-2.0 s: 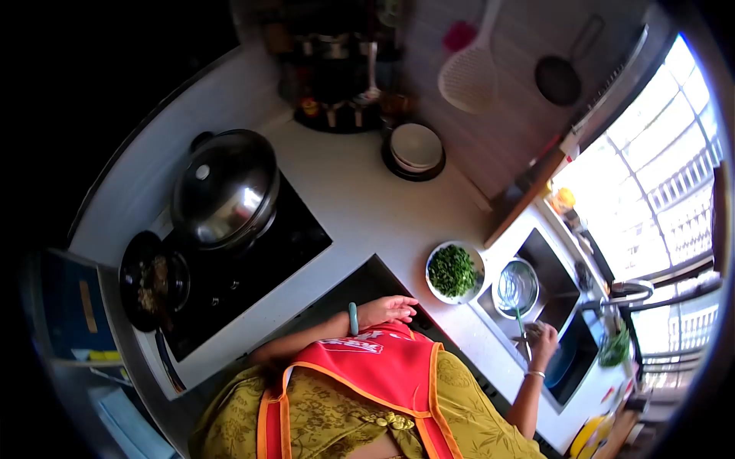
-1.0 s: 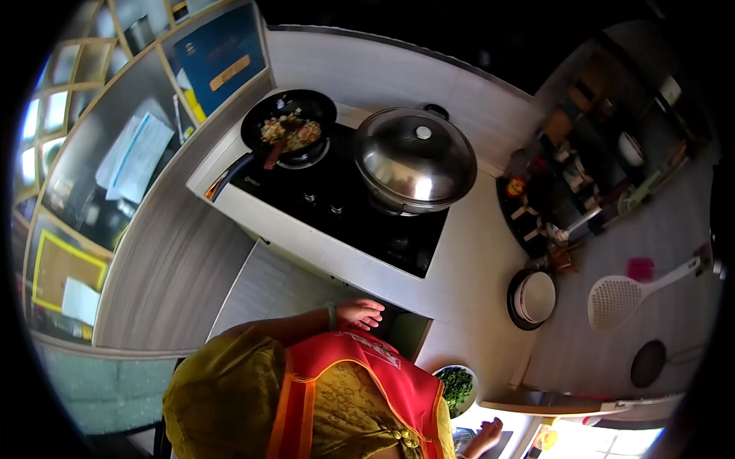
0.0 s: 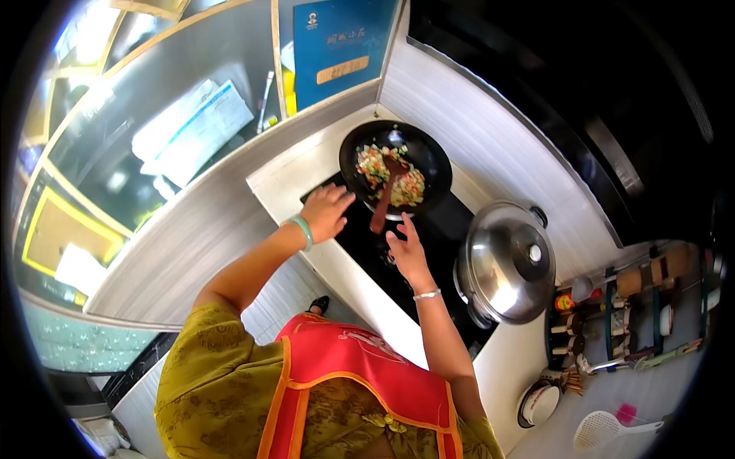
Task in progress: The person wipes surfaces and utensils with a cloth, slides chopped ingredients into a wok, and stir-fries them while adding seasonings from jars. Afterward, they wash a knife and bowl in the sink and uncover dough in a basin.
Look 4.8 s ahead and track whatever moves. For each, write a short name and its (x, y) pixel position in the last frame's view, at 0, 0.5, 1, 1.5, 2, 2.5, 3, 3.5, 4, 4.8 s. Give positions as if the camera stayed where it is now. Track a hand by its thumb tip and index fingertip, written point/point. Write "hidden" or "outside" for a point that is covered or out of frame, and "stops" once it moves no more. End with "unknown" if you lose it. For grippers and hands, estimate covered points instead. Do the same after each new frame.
wooden spatula: (386, 196) (416, 168) (412, 164) (395, 177) (414, 151) (409, 154) (445, 158) (451, 161) (384, 151) (409, 140)
left hand: (342, 221)/(352, 196) (321, 221)/(334, 192) (319, 223)/(331, 190) stops
right hand: (388, 240)/(404, 218) (417, 204)/(426, 186) (414, 193)/(419, 176) (429, 207)/(431, 194) (445, 165)/(443, 164) (437, 157)/(437, 170) (473, 150)/(480, 161) (470, 158)/(479, 167) (415, 149)/(427, 148) (434, 167)/(431, 159)

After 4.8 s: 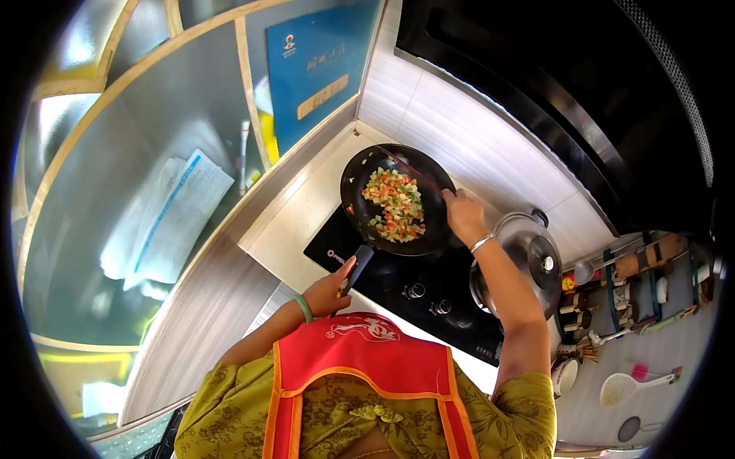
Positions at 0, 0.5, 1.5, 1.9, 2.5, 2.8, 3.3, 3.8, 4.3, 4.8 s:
wooden spatula: (418, 176) (419, 179) (410, 204) (403, 193) (405, 187) (459, 226) (416, 197) (436, 224) (393, 241) (388, 225)
left hand: (348, 298)/(351, 255) (348, 298)/(351, 254) (343, 296)/(350, 252) (344, 295)/(350, 252) (344, 296)/(349, 252) (344, 295)/(350, 252) (344, 296)/(349, 252) (348, 297)/(351, 254) (383, 300)/(395, 262) (515, 386)/(534, 376)
right hand: (454, 206)/(448, 196) (450, 218)/(441, 201) (461, 220)/(451, 214) (449, 186)/(446, 188) (448, 190)/(445, 187) (497, 222)/(499, 219) (453, 214)/(452, 213) (472, 252)/(466, 246) (427, 295)/(434, 278) (493, 390)/(496, 379)

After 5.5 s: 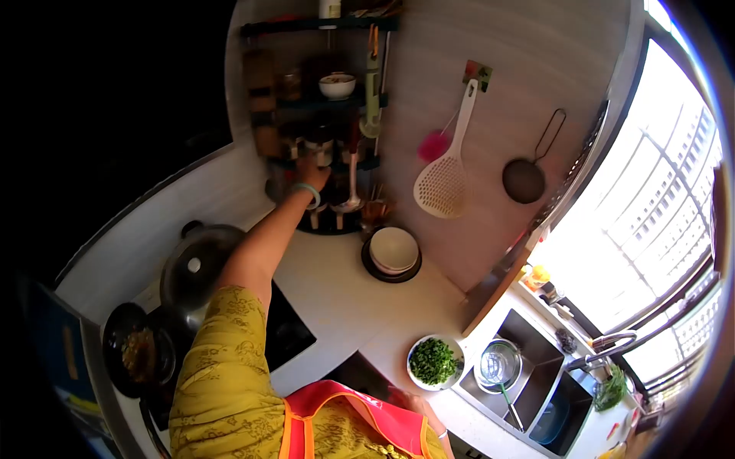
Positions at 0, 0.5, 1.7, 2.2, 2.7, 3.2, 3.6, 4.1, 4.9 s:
glass salt jar with flip lid: (319, 149) (320, 145) (198, 376) (144, 394) (113, 401) (110, 398) (109, 390) (103, 401) (107, 395)
small white salt spoon: hidden hidden hidden (133, 395) (124, 395) (117, 395) (122, 387) (108, 333) (109, 359)
left hand: (329, 169)/(314, 149) (328, 147)/(328, 150) (203, 405)/(213, 413) (154, 421)/(153, 415) (125, 422)/(125, 420) (120, 415)/(121, 413) (118, 406)/(119, 403) (113, 418)/(116, 420) (119, 412)/(120, 411)
right hand: (392, 401)/(391, 388) (390, 389)/(392, 374) (210, 369)/(199, 352) (142, 400)/(136, 392) (123, 407)/(122, 400) (118, 388)/(116, 386) (121, 382)/(122, 381) (111, 327)/(111, 327) (117, 396)/(116, 394)

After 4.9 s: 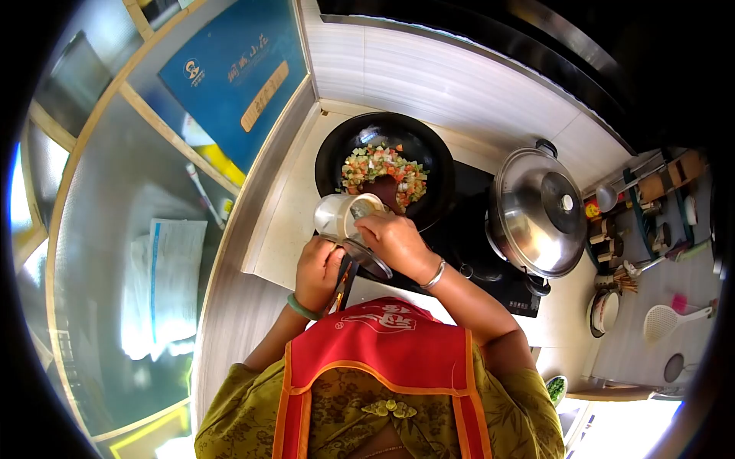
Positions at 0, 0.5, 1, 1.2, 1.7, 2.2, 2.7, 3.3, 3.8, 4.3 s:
glass salt jar with flip lid: (346, 218) (318, 211) (313, 215) (336, 214) (483, 256) (599, 322) (659, 238) (653, 219) (648, 214) (648, 214)
small white salt spoon: (382, 172) (370, 196) (380, 160) (403, 168) hidden hidden hidden hidden hidden hidden
left hand: (339, 251)/(339, 247) (310, 240)/(309, 241) (298, 247)/(299, 253) (310, 249)/(313, 257) (445, 260)/(439, 272) (592, 314)/(583, 325) (658, 237)/(656, 244) (655, 220)/(652, 225) (652, 238)/(653, 228) (666, 236)/(669, 219)
right hand: (365, 231)/(363, 226) (394, 196)/(390, 194) (396, 167)/(393, 161) (422, 175)/(418, 172) (521, 313)/(528, 303) (581, 388)/(569, 394) (573, 396)/(571, 391) (573, 379)/(570, 375) (570, 378)/(567, 375) (565, 381)/(562, 378)

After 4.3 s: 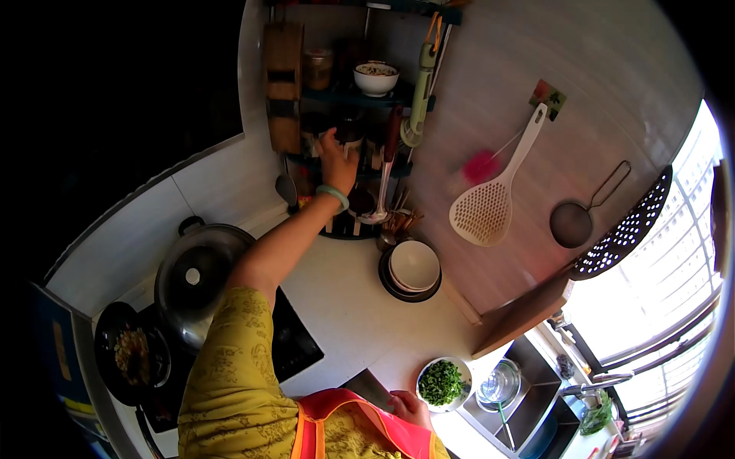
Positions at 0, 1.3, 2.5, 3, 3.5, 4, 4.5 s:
glass jar of brown spice: (318, 69) (318, 62) (353, 400) (341, 431) (286, 440) (213, 433) (147, 416)
clear round lid with red mark: hidden hidden (356, 402) (369, 428) (382, 383) (388, 359) (388, 359)
small translucent spice spoon: hidden hidden hidden (344, 433) (287, 445) (200, 440) (133, 421)
left hand: (352, 148)/(336, 130) (337, 65)/(321, 47) (372, 424)/(340, 375) (352, 456)/(344, 420) outside/(264, 427) (233, 444)/(187, 425) (162, 429)/(121, 407)
right hand: (394, 398)/(392, 394) (389, 398)/(389, 395) (346, 427)/(358, 389) (363, 439)/(363, 412) (369, 357)/(380, 343) (229, 438)/(222, 434) (142, 425)/(138, 421)

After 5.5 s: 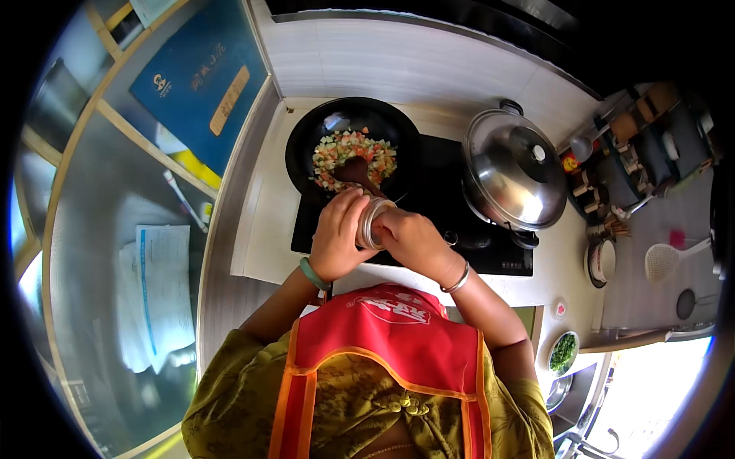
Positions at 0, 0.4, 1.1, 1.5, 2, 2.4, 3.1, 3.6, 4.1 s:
glass jar of brown spice: (372, 224) (333, 190) (302, 186) (320, 189) (317, 186) (291, 188) (317, 188) (282, 188) (286, 187)
small translucent spice spoon: (398, 199) (369, 184) (380, 145) (334, 184) (336, 185) (342, 130) (322, 193) (343, 141) (346, 151)
left hand: (378, 242)/(367, 196) (345, 214)/(315, 169) (317, 206)/(280, 168) (332, 206)/(300, 165) (332, 206)/(299, 164) (309, 205)/(269, 169) (329, 206)/(301, 165) (297, 205)/(261, 172) (301, 205)/(263, 172)
right hand: (384, 232)/(385, 227) (390, 191)/(384, 190) (389, 148)/(391, 149) (357, 176)/(356, 171) (351, 186)/(349, 181) (359, 134)/(357, 133) (329, 191)/(327, 187) (351, 142)/(349, 142) (350, 148)/(350, 147)

